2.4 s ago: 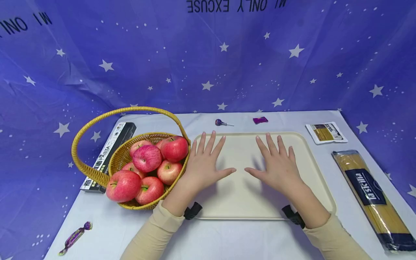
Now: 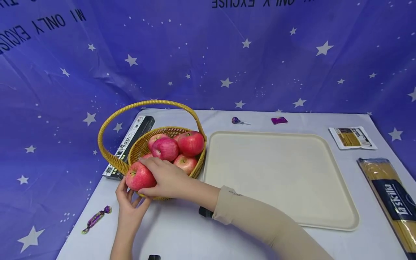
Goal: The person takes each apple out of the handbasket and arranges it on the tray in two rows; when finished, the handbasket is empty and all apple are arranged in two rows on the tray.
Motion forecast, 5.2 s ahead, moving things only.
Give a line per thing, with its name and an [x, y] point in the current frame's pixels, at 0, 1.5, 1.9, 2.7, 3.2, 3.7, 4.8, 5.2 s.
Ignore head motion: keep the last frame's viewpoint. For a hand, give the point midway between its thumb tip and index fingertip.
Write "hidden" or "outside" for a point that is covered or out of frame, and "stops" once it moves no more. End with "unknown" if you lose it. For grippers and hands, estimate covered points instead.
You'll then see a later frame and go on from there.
large red apple: [140, 176] [292, 137] [316, 143] stops
red apple: [190, 143] [190, 143] [190, 143] [190, 143] [190, 143] [190, 143] [189, 145] [203, 144]
right hand: [138, 175] [292, 137] [318, 140] [319, 131] [248, 131] [197, 144] [187, 144] [203, 144]

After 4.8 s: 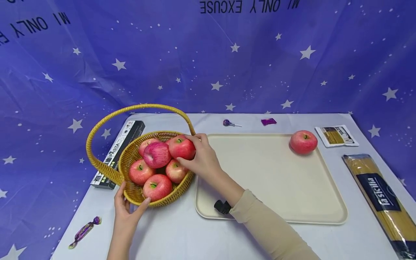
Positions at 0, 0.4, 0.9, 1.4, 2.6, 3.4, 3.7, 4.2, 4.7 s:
red apple: [182, 148] [197, 146] [253, 136] [264, 139] stops
streaked magenta apple: [157, 155] [157, 155] [157, 155] [157, 155] [157, 155] [155, 155] [155, 155] [181, 144] [225, 136]
right hand: [180, 147] [197, 146] [252, 136] [264, 136] [250, 134] [152, 155] [150, 155] [177, 143] [223, 135]

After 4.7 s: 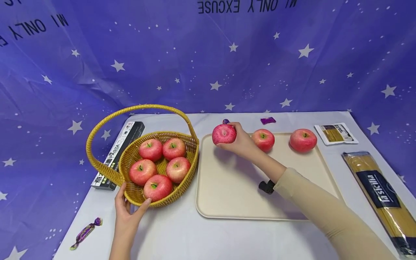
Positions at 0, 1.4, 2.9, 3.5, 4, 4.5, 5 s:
streaked magenta apple: [224, 135] [235, 137] stops
pale red-yellow apple: [178, 170] [178, 170] [177, 169] [175, 162] [206, 143] stops
right hand: [222, 134] [230, 133] [172, 170] [171, 162] [201, 143] [206, 143] [205, 142]

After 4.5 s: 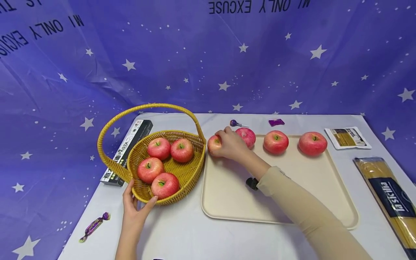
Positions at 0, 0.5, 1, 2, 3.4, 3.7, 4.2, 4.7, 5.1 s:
red apple: [165, 186] [165, 186] [165, 186] [166, 176] [325, 175] stops
right hand: [213, 143] [212, 142] [183, 163] [162, 175] [326, 170] [323, 163] [242, 157] [178, 151] [174, 149]

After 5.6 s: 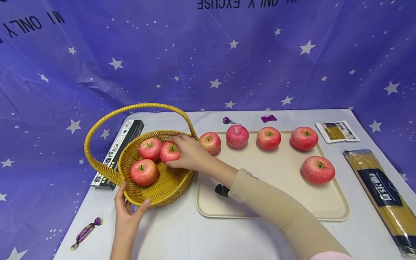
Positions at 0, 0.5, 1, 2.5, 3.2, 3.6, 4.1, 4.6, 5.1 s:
red apple: [171, 152] [229, 156] [275, 166] stops
red apple: [144, 172] [144, 172] [144, 172] [144, 172] [141, 173] [144, 177] [181, 158] [237, 166] [237, 167]
right hand: [166, 152] [225, 155] [273, 163] [164, 166] [139, 175] [144, 178] [180, 160] [236, 165] [237, 165]

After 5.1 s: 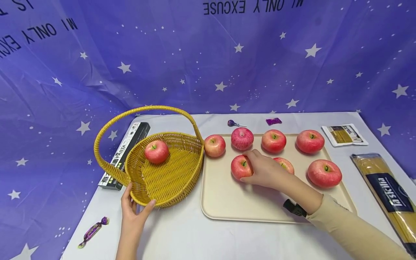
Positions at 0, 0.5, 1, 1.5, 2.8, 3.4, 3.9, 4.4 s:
red apple: [156, 152] [156, 152] [156, 152] [156, 152] [154, 153] [199, 159] [215, 164] [212, 172]
right hand: [241, 167] [240, 168] [216, 159] [172, 155] [154, 153] [200, 159] [214, 164] [211, 172]

